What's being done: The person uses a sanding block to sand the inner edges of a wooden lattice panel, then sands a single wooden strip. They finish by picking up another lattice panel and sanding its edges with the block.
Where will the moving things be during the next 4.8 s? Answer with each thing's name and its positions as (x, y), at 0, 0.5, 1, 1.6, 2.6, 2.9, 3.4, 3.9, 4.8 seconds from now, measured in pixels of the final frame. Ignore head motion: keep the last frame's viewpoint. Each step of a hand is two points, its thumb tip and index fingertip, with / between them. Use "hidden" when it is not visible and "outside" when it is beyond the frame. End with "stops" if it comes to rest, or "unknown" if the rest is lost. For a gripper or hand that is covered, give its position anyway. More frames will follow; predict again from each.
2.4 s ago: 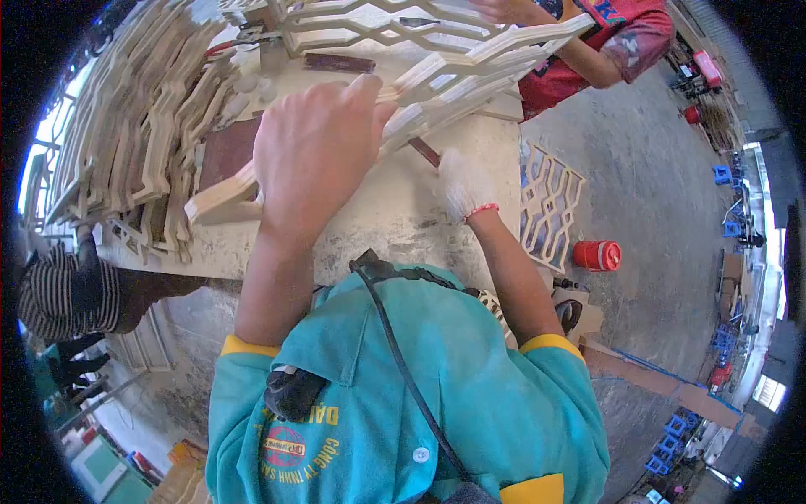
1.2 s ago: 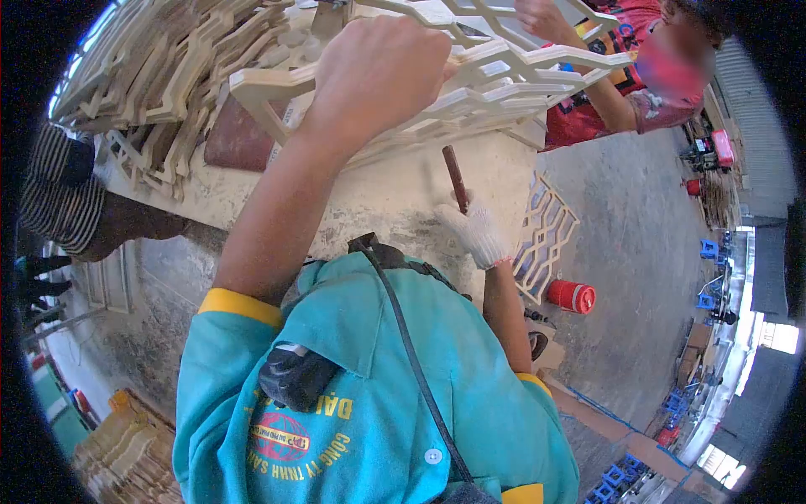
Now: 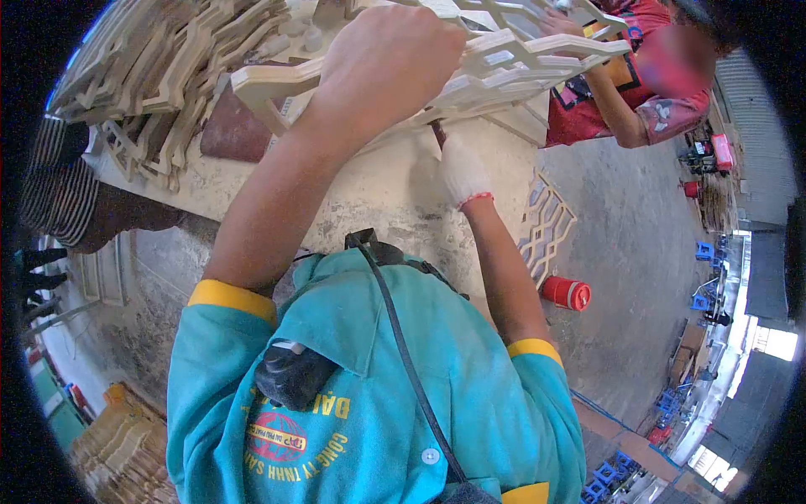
wooden lattice panel: (460, 78) (458, 75) (459, 72) (447, 81) (501, 124) (545, 140) (541, 145) (540, 143) (537, 139)
narrow reddish-brown sanding block: (441, 139) (448, 141) (449, 142) (458, 170) (461, 185) (465, 167) (448, 172) (464, 170) (462, 174)
left hand: (443, 60)/(422, 59) (435, 51)/(411, 52) (431, 45)/(429, 43) (444, 41)/(412, 36) (478, 99)/(452, 78) (497, 91)/(482, 69) (501, 96)/(479, 75) (493, 95)/(477, 69) (489, 91)/(473, 65)
right hand: (436, 161)/(446, 155) (434, 163)/(451, 158) (432, 166)/(451, 165) (448, 203)/(467, 203) (469, 218)/(477, 219) (468, 189)/(470, 192) (442, 204)/(446, 204) (464, 200)/(469, 198) (457, 208)/(466, 204)

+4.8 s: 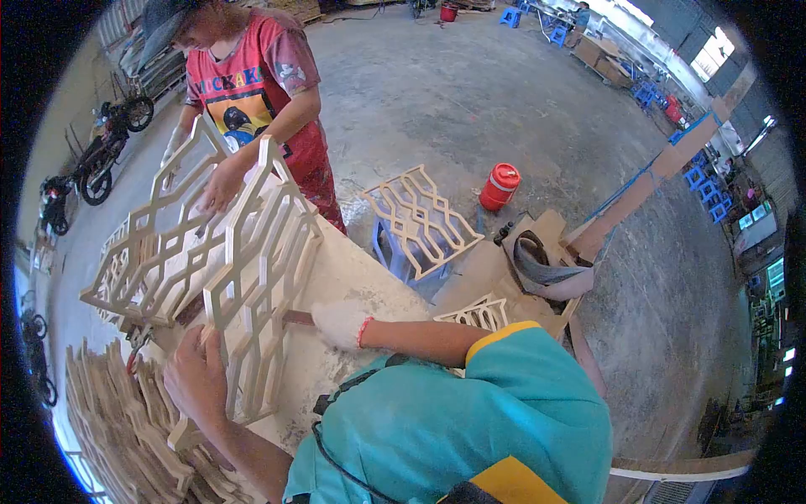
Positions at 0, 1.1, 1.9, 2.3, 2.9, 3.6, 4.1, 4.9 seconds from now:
wooden lattice panel: (258, 287) (255, 333) (255, 329) (255, 322) (248, 322) (232, 332) (235, 324) (215, 349)
narrow reddish-brown sanding block: (301, 318) (314, 313) (308, 311) (310, 313) (309, 309) (305, 308) (306, 313) (308, 292)
left hand: (211, 333)/(198, 329) (236, 331)/(226, 343) (225, 324)/(223, 327) (231, 320)/(225, 320) (232, 321)/(220, 329) (218, 314)/(205, 324) (213, 313)/(197, 317) (196, 445)/(195, 447)
right hand: (326, 332)/(327, 321) (338, 338)/(343, 311) (324, 348)/(337, 325) (327, 336)/(343, 313) (323, 337)/(329, 318) (322, 333)/(333, 312) (329, 334)/(338, 316) (318, 320)/(329, 319)

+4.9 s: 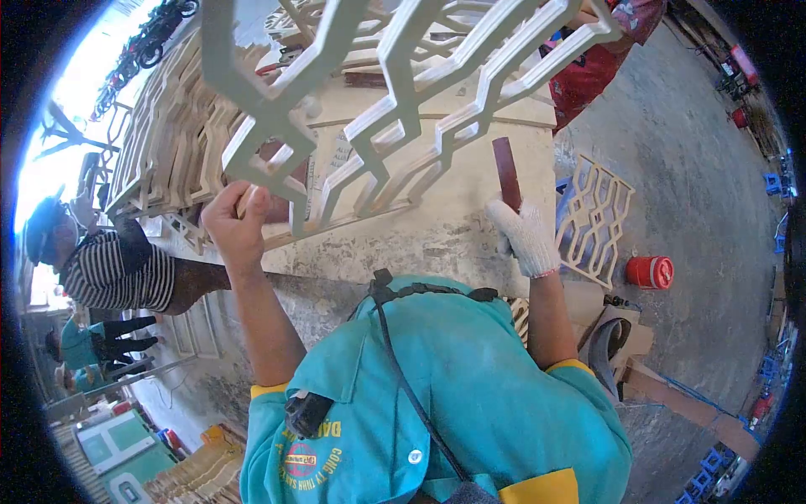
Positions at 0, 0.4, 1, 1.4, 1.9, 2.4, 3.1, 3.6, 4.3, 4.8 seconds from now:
wooden lattice panel: (384, 126) (384, 129) (410, 151) (407, 142) (395, 147) (400, 151) (402, 155) (402, 159) (396, 154) (400, 163)
narrow reddish-brown sanding block: (508, 176) (515, 176) (511, 198) (494, 177) (476, 181) (462, 186) (483, 185) (482, 201) (475, 203) (470, 223)
left hand: (261, 184)/(256, 184) (254, 198)/(267, 198) (354, 147)/(328, 136) (355, 121)/(328, 111) (354, 123)/(330, 113) (356, 129)/(330, 123) (357, 133)/(331, 124) (358, 139)/(327, 132) (378, 150)/(354, 137) (384, 154)/(369, 138)
right hand: (491, 205)/(495, 213) (497, 207)/(502, 212) (503, 229)/(507, 207) (488, 188)/(491, 187) (466, 189)/(465, 185) (463, 194)/(464, 197) (472, 189)/(470, 186) (482, 203)/(480, 210) (472, 197)/(467, 194) (451, 208)/(456, 176)

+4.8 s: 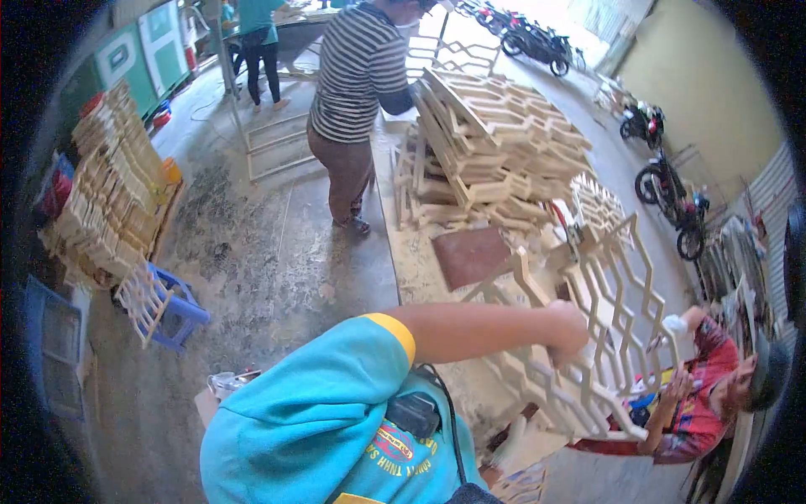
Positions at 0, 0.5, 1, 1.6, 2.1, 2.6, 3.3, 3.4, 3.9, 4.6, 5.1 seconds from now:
wooden lattice panel: (548, 375) (544, 366) (542, 370) (559, 389) (555, 388) (555, 385) (556, 379) (553, 379) (549, 377) (558, 388) (554, 388)
narrow reddish-brown sanding block: (510, 428) (503, 422) (513, 425) (533, 421) (517, 423) (516, 421) (514, 424) (507, 424) (503, 428) (525, 433) (511, 424)
left hand: (552, 365)/(557, 349) (554, 365)/(564, 351) (571, 359)/(570, 346) (560, 369)/(560, 348) (561, 369)/(555, 346) (557, 371)/(552, 347) stops
right hand: (520, 414)/(535, 405) (509, 403)/(517, 395) (519, 406)/(520, 400) (524, 421)/(516, 420) (517, 420)/(521, 411) (523, 418)/(510, 409) (541, 412)/(534, 400) (531, 410)/(525, 396) (522, 418)/(512, 416) (517, 427)/(512, 426) (506, 424)/(502, 428)

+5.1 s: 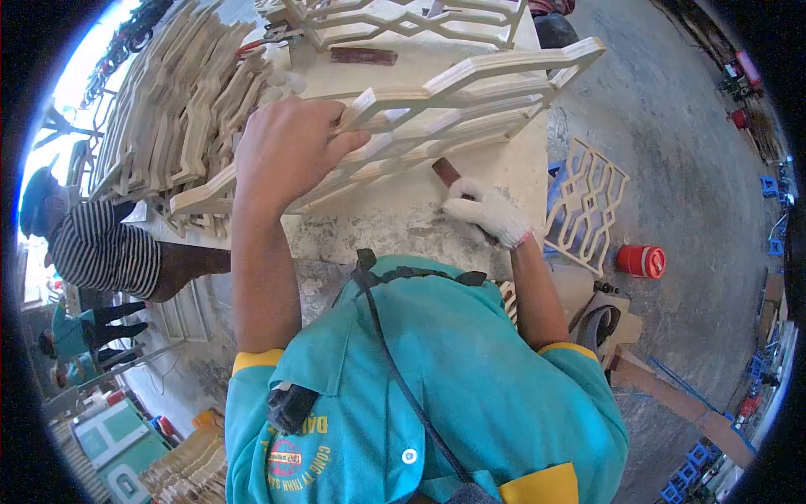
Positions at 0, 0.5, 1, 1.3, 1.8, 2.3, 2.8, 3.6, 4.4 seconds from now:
wooden lattice panel: (397, 136) (394, 132) (442, 128) (438, 117) (454, 128) (431, 120) (404, 127) (381, 136) (367, 151)
narrow reddish-brown sanding block: (458, 189) (470, 174) (474, 178) (480, 175) (483, 194) (470, 188) (473, 188) (459, 196) (463, 201)
left hand: (358, 134)/(331, 124) (354, 131)/(320, 124) (366, 136)/(343, 127) (366, 138)/(340, 123) (367, 146)/(342, 136) (384, 134)/(344, 123) (384, 141)/(351, 119) (362, 141)/(345, 133) (366, 138)/(345, 134)
right hand: (452, 198)/(460, 202) (456, 182)/(463, 186) (463, 177)/(461, 181) (458, 177)/(449, 186) (471, 185)/(460, 190) (461, 173)/(459, 188) (447, 188)/(452, 198) (445, 190)/(450, 198) (449, 180)/(454, 189)

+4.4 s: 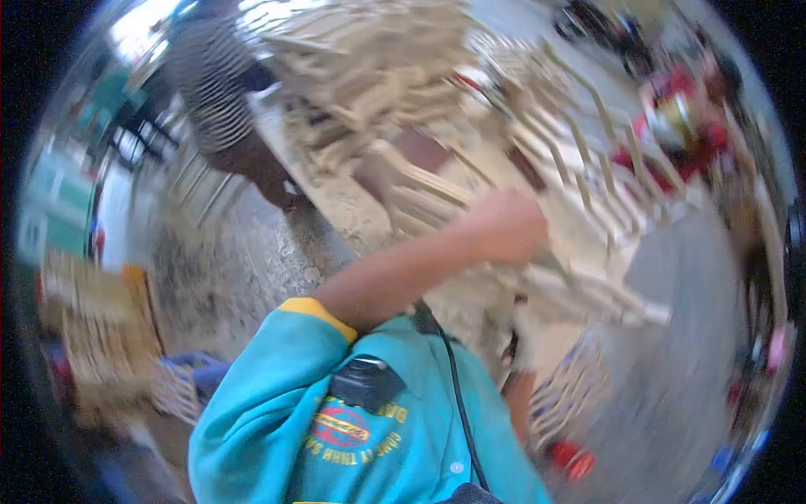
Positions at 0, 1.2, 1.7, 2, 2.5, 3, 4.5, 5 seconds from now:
wooden lattice panel: (516, 262) (575, 242) (557, 238) (545, 241) (485, 199) (480, 220) (513, 219) (520, 219)
narrow reddish-brown sanding block: (515, 330) (606, 302) (637, 316) (599, 308) (623, 323) (598, 302) (608, 321) (628, 303)
left hand: (524, 255)/(513, 239) (496, 250)/(494, 236) (473, 251)/(469, 232) (463, 252)/(456, 231) (407, 224)/(410, 202) (403, 231)/(409, 210) (441, 240)/(442, 215) (467, 253)/(465, 246)
right hand: (519, 311)/(515, 318) (583, 320)/(592, 329) (608, 327)/(609, 340) (569, 335)/(580, 336) (579, 356)/(585, 357) (566, 327)/(573, 334) (574, 344)/(574, 352) (598, 340)/(605, 343)

